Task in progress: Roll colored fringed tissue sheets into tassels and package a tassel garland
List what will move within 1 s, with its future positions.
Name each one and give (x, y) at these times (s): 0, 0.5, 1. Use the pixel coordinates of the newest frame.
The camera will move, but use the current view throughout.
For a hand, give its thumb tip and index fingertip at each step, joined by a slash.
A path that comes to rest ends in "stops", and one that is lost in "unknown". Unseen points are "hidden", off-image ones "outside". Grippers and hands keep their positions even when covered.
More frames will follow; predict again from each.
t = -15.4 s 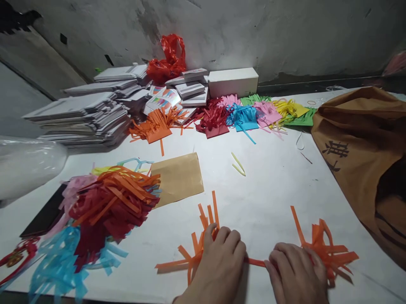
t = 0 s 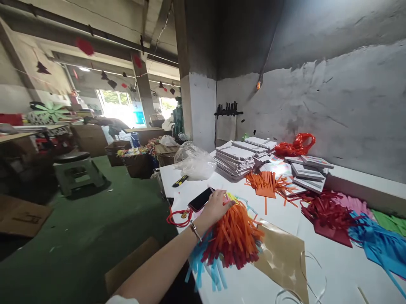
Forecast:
bunch of multicolored tassels: (228, 235) (232, 235) (237, 223)
gold-backed clear packaging bag: (282, 258) (282, 258) (293, 251)
left hand: (235, 202)/(235, 198) (230, 242)/(226, 225) (222, 229)/(227, 216)

